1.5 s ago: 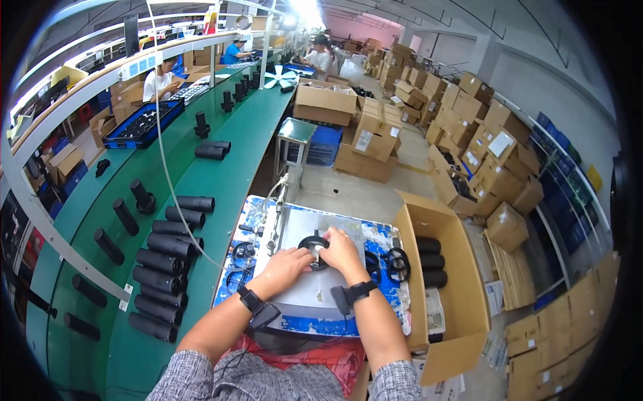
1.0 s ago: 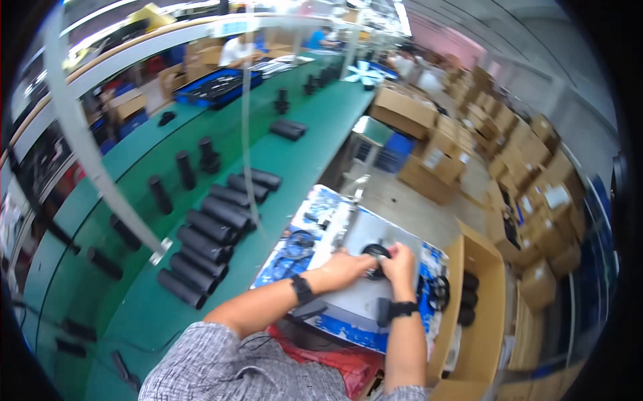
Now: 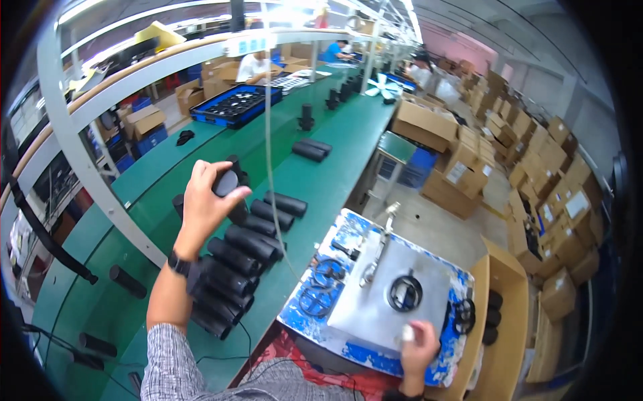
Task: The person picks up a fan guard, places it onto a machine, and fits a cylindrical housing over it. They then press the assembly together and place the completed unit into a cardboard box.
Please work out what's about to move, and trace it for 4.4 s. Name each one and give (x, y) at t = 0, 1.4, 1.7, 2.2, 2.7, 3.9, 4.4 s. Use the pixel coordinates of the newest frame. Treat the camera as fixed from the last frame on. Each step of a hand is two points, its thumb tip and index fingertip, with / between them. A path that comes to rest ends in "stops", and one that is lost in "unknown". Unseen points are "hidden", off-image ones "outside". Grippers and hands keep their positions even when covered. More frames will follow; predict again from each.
black round fan guard: (405, 294) (405, 294) (405, 294) (405, 294) (405, 294) (333, 303) (195, 195)
black cylindrical housing: (231, 194) (409, 276) (407, 275) (410, 279) hidden (329, 334) (190, 182)
left hand: (242, 195)/(226, 171) (350, 325)/(355, 309) (347, 322)/(352, 309) (332, 239)/(330, 233) (334, 241)/(327, 238) (322, 366)/(326, 358) (191, 177)/(180, 164)
right hand: (401, 329)/(407, 322) (399, 285)/(419, 278) (397, 285)/(418, 273) (398, 288)/(416, 272) unknown

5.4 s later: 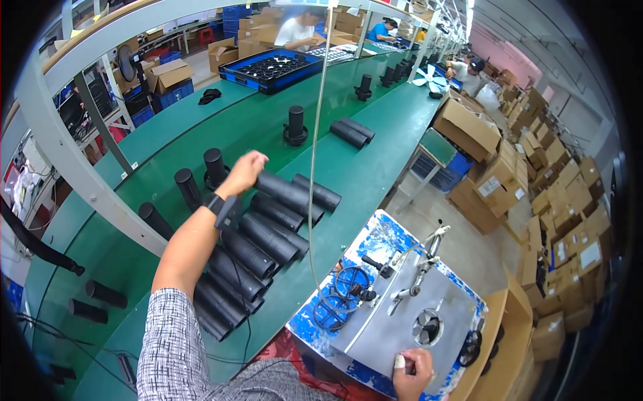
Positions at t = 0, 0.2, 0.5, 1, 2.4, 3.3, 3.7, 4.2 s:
black cylindrical housing: (283, 190) (282, 216) stops
black cylindrical housing: (188, 189) (188, 189) (188, 189) (262, 167) (294, 210) stops
black round fan guard: (471, 347) (471, 347) (471, 347) (471, 347) (468, 362) (408, 362) (429, 322) (427, 321)
left hand: (263, 160)/(264, 159) (270, 185)/(269, 180) (229, 174)/(221, 161) (240, 143)/(235, 147) (341, 391)/(344, 393) (401, 359)/(404, 339) (425, 318)/(425, 302) (403, 310)/(401, 302)
right hand: (401, 355)/(406, 353) (400, 358)/(405, 355) (399, 358)/(404, 356) (401, 357)/(406, 355) (456, 372)/(468, 366) (406, 364)/(432, 351) (429, 324)/(446, 318) (418, 329)/(444, 310)

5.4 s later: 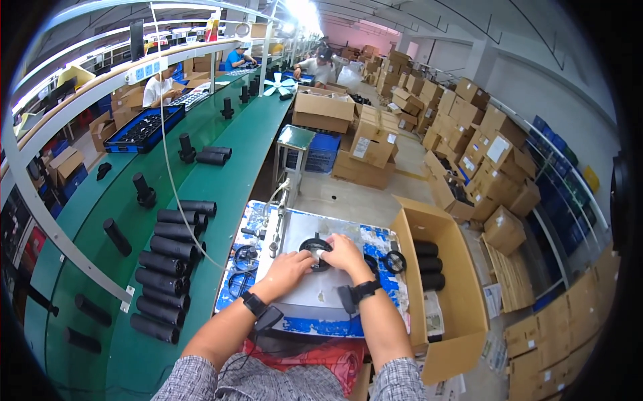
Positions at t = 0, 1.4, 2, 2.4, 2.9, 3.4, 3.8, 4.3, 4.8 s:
black cylindrical housing: (117, 237) (141, 203) (342, 235) (322, 239) (327, 238) (329, 240) (261, 277) (121, 233) (136, 216)
black round fan guard: (315, 254) (316, 253) (316, 253) (316, 253) (316, 253) (316, 253) (264, 255) (124, 242) (129, 237)
left hand: (310, 271)/(316, 263) (152, 206)/(138, 186) (292, 294)/(293, 285) (291, 294)/(292, 292) (254, 235)/(254, 230) (253, 227)/(246, 218) (286, 315)/(264, 269) (118, 223)/(105, 209) (151, 246)/(142, 227)
right hand: (320, 253)/(328, 240) (341, 287)/(344, 281) (330, 243)/(345, 227) (314, 254)/(327, 234) (317, 252)/(332, 235) (319, 250)/(332, 236) (279, 291)/(274, 256) (347, 322)/(354, 308) (395, 277)/(396, 266)

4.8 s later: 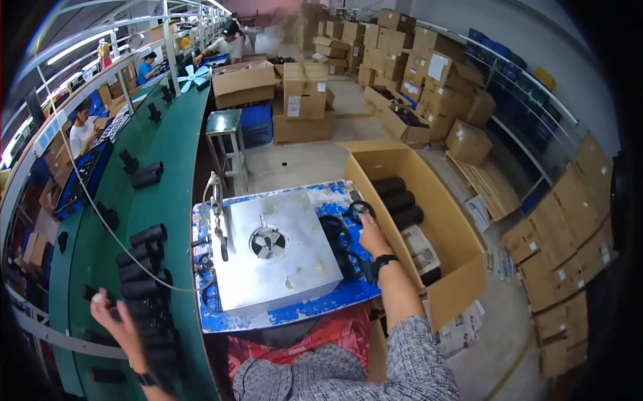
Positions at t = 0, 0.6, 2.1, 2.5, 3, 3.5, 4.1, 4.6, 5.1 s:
black cylindrical housing: (93, 362) (93, 362) (93, 362) (93, 362) (93, 362) (93, 362) (93, 362) (85, 319) (84, 275)
black round fan guard: (360, 213) (340, 261) (267, 235) (267, 240) (262, 241) (266, 241) (269, 240) (263, 244) (263, 244)
left hand: (117, 304)/(101, 290) (301, 288)/(288, 268) (266, 237)/(254, 231) (245, 249)/(240, 244) (194, 253)/(195, 240) (264, 261)/(264, 251) (268, 259)/(266, 249) (90, 278)/(87, 274) (102, 273)/(84, 256)
right hand: (364, 229)/(361, 218) (359, 266)/(351, 253) (275, 236)/(281, 219) (273, 252)/(276, 221) (265, 259)/(267, 221) (273, 241)/(273, 218) (276, 228)/(281, 221) (332, 253)/(338, 235) (302, 294)/(304, 276)

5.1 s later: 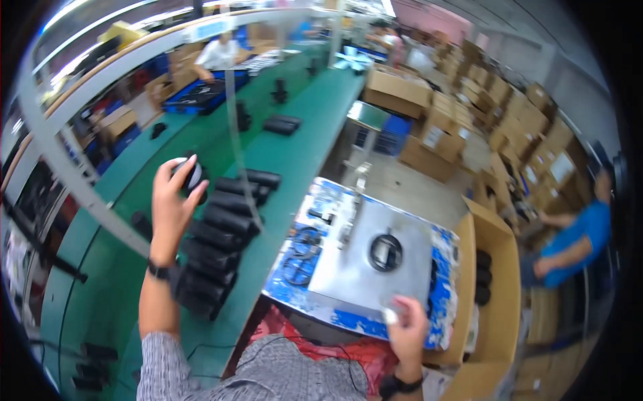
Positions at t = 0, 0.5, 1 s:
black cylindrical housing: (192, 180) (421, 246) (389, 240)
left hand: (204, 186)/(196, 160) (349, 287)/(351, 273) (342, 286)/(346, 276)
right hand: (385, 313)/(396, 299) (400, 249)/(413, 234) (374, 249)/(393, 234)

